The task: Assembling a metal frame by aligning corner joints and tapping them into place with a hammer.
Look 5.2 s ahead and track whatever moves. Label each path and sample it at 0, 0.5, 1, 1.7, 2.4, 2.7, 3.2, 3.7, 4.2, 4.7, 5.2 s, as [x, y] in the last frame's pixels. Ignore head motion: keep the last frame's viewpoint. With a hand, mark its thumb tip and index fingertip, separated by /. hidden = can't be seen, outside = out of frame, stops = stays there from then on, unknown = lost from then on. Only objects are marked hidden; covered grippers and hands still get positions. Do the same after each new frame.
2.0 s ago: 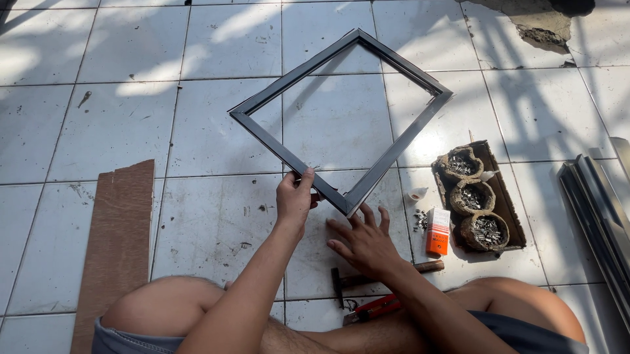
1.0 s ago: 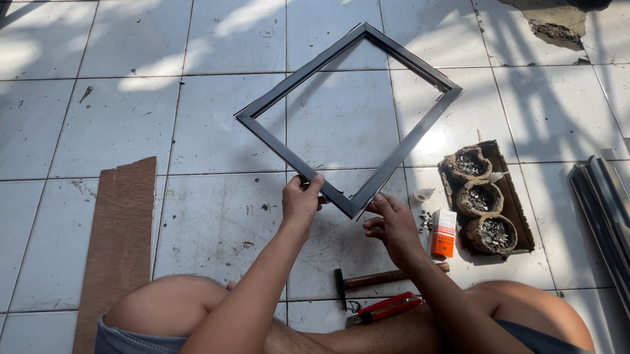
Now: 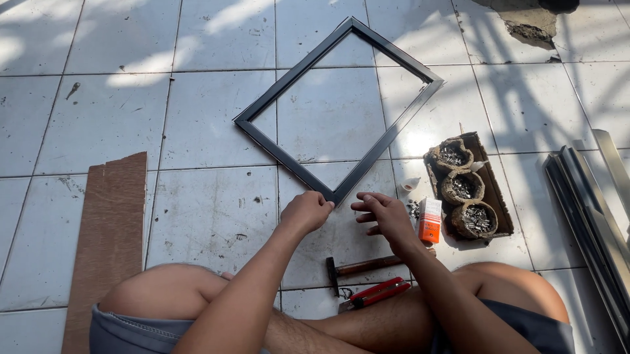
small metal nail: [413, 210] [413, 210] [418, 209] [399, 213] [358, 211] [345, 210] [353, 184] [340, 190] [339, 192] [337, 195] [342, 191]
left hand: [327, 205]/[324, 215] [329, 221]/[326, 194] [333, 225]/[332, 202] [333, 228]/[333, 204] [333, 225]/[333, 203] [328, 227]/[331, 203] [331, 232]/[334, 207] [332, 233]/[335, 207] [333, 234]/[334, 207] [333, 246]/[333, 214] [336, 243]/[334, 214]
right hand: [366, 197]/[359, 196] [433, 216]/[427, 214] [426, 217]/[422, 215] [402, 216]/[404, 216] [362, 214]/[360, 208] [350, 211]/[348, 209] [355, 188]/[354, 181] [347, 193]/[340, 171] [343, 195]/[339, 175] [342, 196]/[338, 190] [346, 190]/[342, 191]

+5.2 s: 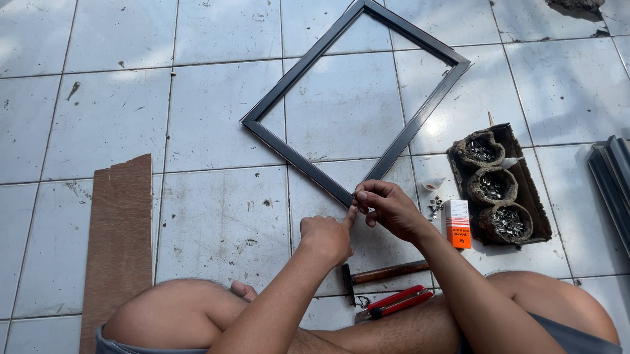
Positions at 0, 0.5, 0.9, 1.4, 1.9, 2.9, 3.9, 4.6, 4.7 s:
wooden-handled hammer: [392, 271] [392, 271] [392, 271] [392, 271] [392, 271] [392, 271] [403, 258] [405, 231] [405, 232]
small metal nail: [355, 195] [357, 195] [356, 193] [356, 199] [353, 193] [350, 198] [356, 211] stops
left hand: [349, 249]/[347, 216] [348, 247]/[349, 212] [348, 247]/[349, 212] [348, 246]/[348, 213] [347, 246]/[348, 212] [348, 248]/[350, 212] [343, 241]/[330, 212] [344, 247]/[338, 213] [348, 242]/[343, 210]
right hand: [359, 193]/[355, 195] [364, 192]/[362, 192] [364, 191]/[356, 186] [363, 199]/[360, 191] [360, 195]/[354, 189] [356, 200]/[352, 194] [377, 265]/[379, 251] [389, 231]/[388, 216] [389, 231]/[389, 220]

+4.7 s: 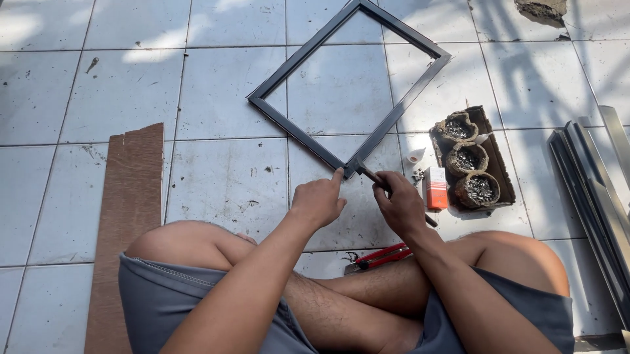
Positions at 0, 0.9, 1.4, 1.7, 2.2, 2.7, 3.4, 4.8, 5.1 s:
wooden-handled hammer: [390, 190] [392, 183] [390, 180] [385, 185] [385, 185] [388, 177] [385, 178] [381, 189] [380, 190]
right hand: [376, 187]/[376, 178] [376, 179]/[369, 157] [376, 179]/[377, 156] [374, 182]/[364, 157] [373, 181]/[363, 154] [377, 175]/[373, 146] [373, 177]/[369, 146] [371, 184]/[361, 158] [371, 185]/[362, 159]

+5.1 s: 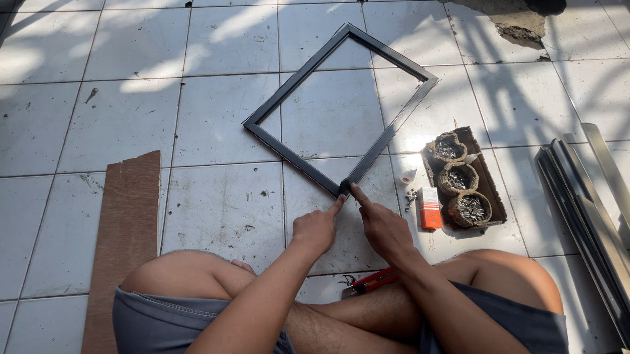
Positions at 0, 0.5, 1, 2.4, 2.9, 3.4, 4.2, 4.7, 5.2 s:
wooden-handled hammer: [373, 215] [376, 208] [373, 216] [379, 241] stops
small metal nail: hidden hidden [413, 196] [413, 196] [414, 195] [409, 193] [378, 194] [361, 182] [345, 178]
left hand: [330, 225]/[339, 200] [328, 225]/[339, 199] [328, 225]/[338, 201] [334, 207]/[331, 213] [331, 209]/[333, 214] [335, 212]/[333, 214] [335, 213]/[333, 216] [337, 212]/[336, 205] [343, 225]/[340, 199]
right hand: [365, 210]/[355, 185] [365, 206]/[360, 177] [364, 211]/[354, 184] [426, 199]/[424, 199] [421, 198]/[419, 197] [412, 194]/[414, 194] [381, 197]/[379, 193] [365, 186]/[363, 183] [352, 184]/[345, 179]

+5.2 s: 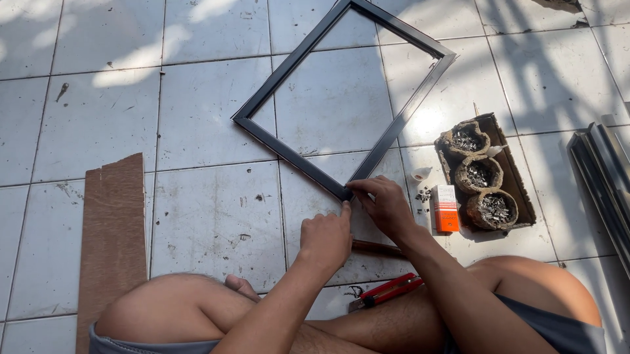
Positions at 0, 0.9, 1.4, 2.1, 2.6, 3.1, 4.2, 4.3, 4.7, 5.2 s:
wooden-handled hammer: [385, 250] [385, 250] [385, 250] [385, 250] [385, 250] [385, 250] [385, 250] [385, 250] [396, 237] [406, 216]
left hand: [346, 236]/[343, 205] [348, 245]/[342, 207] [351, 241]/[341, 201] [350, 244]/[340, 202] [350, 243]/[340, 202] [349, 244]/[340, 203] [348, 245]/[338, 205] [343, 240]/[332, 203] [335, 236]/[326, 202] [342, 238]/[342, 206]
right hand: [356, 190]/[348, 185] [348, 194]/[344, 186] [356, 186]/[355, 183] [351, 191]/[352, 189] [350, 193]/[351, 190] [350, 193]/[348, 190] [363, 190]/[360, 185] [358, 212]/[359, 209] [371, 242]/[373, 233] [392, 212]/[393, 188]

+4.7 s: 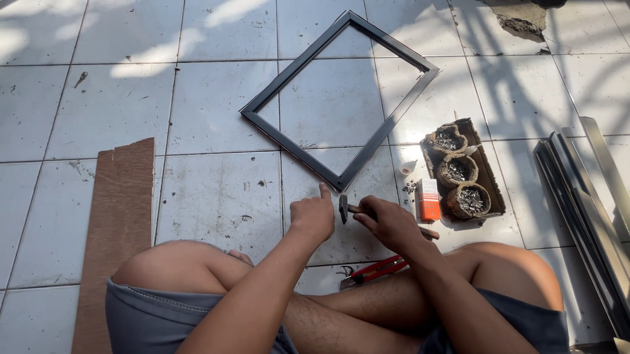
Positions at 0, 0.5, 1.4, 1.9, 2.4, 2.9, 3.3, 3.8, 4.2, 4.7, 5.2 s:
wooden-handled hammer: [382, 219] [391, 202] [374, 221] [372, 218] [372, 218] [372, 218] [372, 221] [390, 203] [381, 207] [379, 206] [379, 199]
left hand: [328, 217]/[320, 187] [334, 218]/[335, 191] [331, 204]/[330, 190] [327, 216]/[336, 190] [327, 217]/[336, 191] [327, 217]/[337, 191] [326, 218]/[332, 189] [323, 212]/[330, 189] [324, 213]/[337, 191] stops
right hand: [360, 217]/[362, 211] [380, 194]/[380, 173] [358, 225]/[350, 222] [345, 181]/[341, 173] [343, 179]/[341, 175] [344, 180]/[341, 176] [348, 231]/[349, 217] [370, 189]/[371, 184] [361, 194]/[360, 180] [357, 194]/[348, 176] [359, 187]/[355, 165]

